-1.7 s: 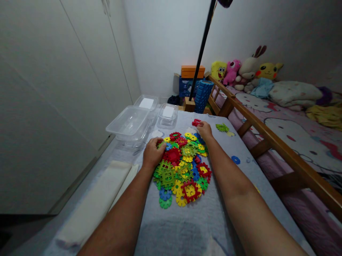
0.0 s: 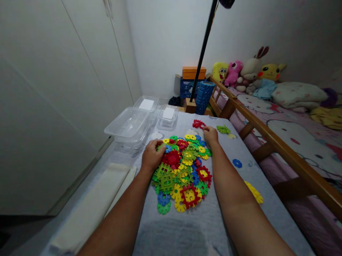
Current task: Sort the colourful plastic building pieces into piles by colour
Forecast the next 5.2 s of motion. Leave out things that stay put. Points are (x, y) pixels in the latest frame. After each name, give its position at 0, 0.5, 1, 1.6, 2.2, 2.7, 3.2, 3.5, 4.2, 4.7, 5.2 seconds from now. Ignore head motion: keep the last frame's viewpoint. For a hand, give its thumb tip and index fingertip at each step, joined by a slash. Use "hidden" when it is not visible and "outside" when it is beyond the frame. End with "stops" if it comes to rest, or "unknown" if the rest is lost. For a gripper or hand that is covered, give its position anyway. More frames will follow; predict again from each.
red toothed square piece: (182, 144) (182, 144) (182, 145) (200, 127) (200, 125) stops
small red plastic piece: hidden hidden hidden (185, 146) (185, 146) (185, 146) (184, 145) (189, 133) (201, 128) hidden hidden
right hand: (205, 132)/(201, 129) (193, 131)/(191, 131) (183, 145)/(185, 143) (201, 126)/(204, 126) (203, 129)/(206, 126) (200, 131)/(199, 127) (184, 149)/(184, 146) (189, 137)/(190, 133) (202, 131)/(200, 128) (194, 131)/(190, 127) (173, 142)/(168, 140)

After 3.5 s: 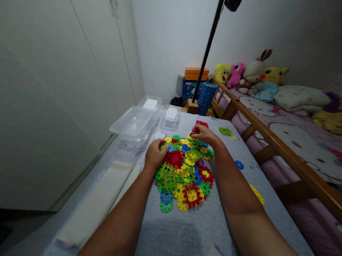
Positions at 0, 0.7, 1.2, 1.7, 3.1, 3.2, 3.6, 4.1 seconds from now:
small red plastic piece: (192, 134) (203, 129) hidden hidden hidden hidden hidden hidden
small red plastic piece: (175, 141) (175, 141) (175, 141) (174, 140) (200, 128) stops
lime green toothed piece: hidden hidden hidden hidden (195, 145) (195, 145) (195, 144) (209, 131)
right hand: (191, 137)/(192, 134) (204, 132)/(202, 129) (196, 132)/(192, 128) (175, 142)/(170, 140) (200, 133)/(196, 129) (197, 132)/(195, 131) (200, 147)/(195, 145) (210, 136)/(211, 133)

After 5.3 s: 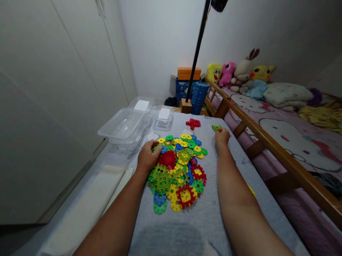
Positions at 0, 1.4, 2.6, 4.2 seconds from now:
lime green square grid piece: (185, 155) (188, 141) (217, 130) (215, 129)
right hand: (218, 133)/(216, 130) (190, 137)/(192, 137) (218, 128)/(222, 129) (194, 156)/(189, 152)

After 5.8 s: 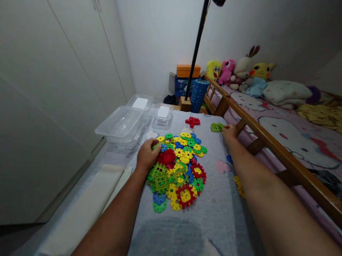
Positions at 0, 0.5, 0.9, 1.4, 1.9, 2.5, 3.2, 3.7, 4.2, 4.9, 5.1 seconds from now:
small lime green piece: hidden hidden hidden hidden (173, 142) (179, 137) (218, 124) (219, 127) stops

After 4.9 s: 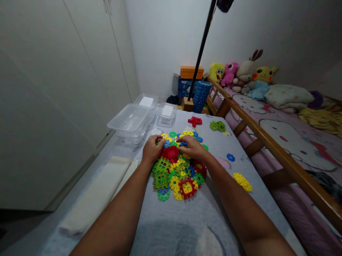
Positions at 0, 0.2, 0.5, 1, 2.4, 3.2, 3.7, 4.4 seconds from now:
red square frame piece: (170, 153) (170, 152) (171, 152) (186, 137) (197, 123) stops
right hand: (179, 148)/(177, 143) (174, 156)/(172, 147) (177, 152)/(175, 148) (190, 136)/(190, 135) (201, 128)/(201, 124) (186, 136)/(186, 132) (181, 148)/(179, 143) unknown

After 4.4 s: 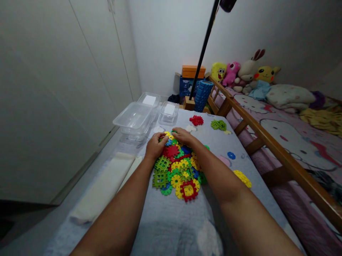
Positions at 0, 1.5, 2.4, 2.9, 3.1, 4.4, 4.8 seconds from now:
solid red square piece: (171, 151) (200, 122) (197, 120) stops
small red plastic piece: hidden hidden hidden hidden (175, 139) (196, 127) (202, 125)

